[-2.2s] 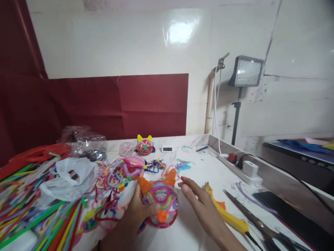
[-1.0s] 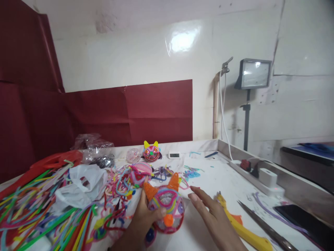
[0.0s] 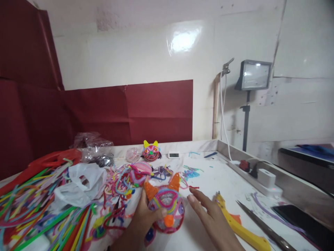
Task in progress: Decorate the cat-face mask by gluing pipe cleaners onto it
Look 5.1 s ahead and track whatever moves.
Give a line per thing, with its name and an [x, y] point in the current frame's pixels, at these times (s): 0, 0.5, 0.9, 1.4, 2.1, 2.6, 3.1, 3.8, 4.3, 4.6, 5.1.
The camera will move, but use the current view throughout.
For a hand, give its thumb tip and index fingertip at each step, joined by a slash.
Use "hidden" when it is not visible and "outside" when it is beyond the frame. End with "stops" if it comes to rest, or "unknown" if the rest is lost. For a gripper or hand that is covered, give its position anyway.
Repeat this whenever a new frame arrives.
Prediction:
left hand: [165, 207]/[149, 177] [166, 207]/[150, 177] [165, 208]/[150, 177] [166, 208]/[150, 177] [167, 210]/[149, 177] [167, 210]/[149, 178] [169, 211]/[151, 178] [170, 213]/[151, 177] [171, 214]/[151, 178] [168, 214]/[155, 177] [153, 206]/[157, 183]
right hand: [190, 194]/[188, 189] [189, 194]/[188, 189] [190, 194]/[188, 190] [189, 194]/[188, 190] [189, 195]/[187, 191] [185, 203]/[187, 190] [176, 209]/[168, 185] [180, 209]/[160, 189] [178, 210]/[161, 193] [180, 209]/[163, 192] [184, 207]/[166, 192]

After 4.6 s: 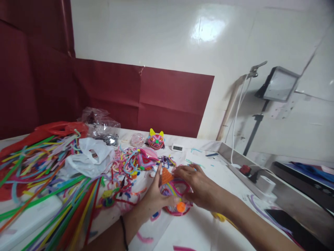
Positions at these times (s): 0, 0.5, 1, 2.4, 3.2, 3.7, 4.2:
left hand: [177, 197]/[162, 164] [161, 188]/[165, 169] [163, 193]/[166, 181] [167, 182]/[171, 176] [170, 200]/[174, 172] [178, 203]/[171, 174] [179, 201]/[171, 175]

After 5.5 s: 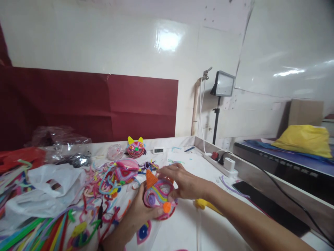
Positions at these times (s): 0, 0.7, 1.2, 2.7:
cat-face mask with orange ears: [160, 197] [153, 190] [150, 189] [149, 189]
left hand: [163, 208]/[153, 179] [156, 196]/[139, 171] [157, 196]/[134, 172] [152, 190]/[132, 170]
right hand: [169, 201]/[156, 178] [163, 192]/[159, 162] [162, 188]/[159, 162] [162, 192]/[161, 161]

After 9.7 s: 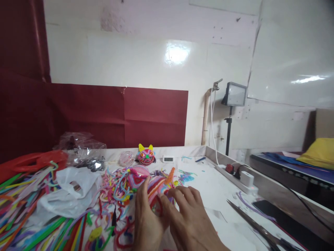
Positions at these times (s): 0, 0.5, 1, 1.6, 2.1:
left hand: [159, 198]/[147, 179] [157, 197]/[155, 182] [157, 200]/[158, 185] [151, 198]/[153, 185] [154, 196]/[153, 184]
right hand: [168, 210]/[159, 197] [161, 207]/[158, 198] [157, 202]/[156, 196] [154, 201]/[152, 194] [155, 201]/[151, 193]

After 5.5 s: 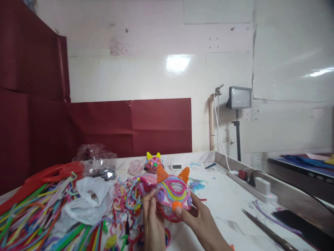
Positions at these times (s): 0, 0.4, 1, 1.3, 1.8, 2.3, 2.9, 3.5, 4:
cat-face mask with orange ears: [173, 197] [177, 197] [184, 198] [183, 198] [186, 201] [189, 203] [190, 204] [191, 206] [192, 207]
right hand: [174, 208]/[175, 193] [178, 207]/[179, 195] [188, 211]/[186, 192] [190, 212]/[187, 193] [192, 211]/[187, 195] [194, 213]/[190, 196] [196, 218]/[192, 197] [196, 221]/[196, 196] [196, 224]/[197, 195]

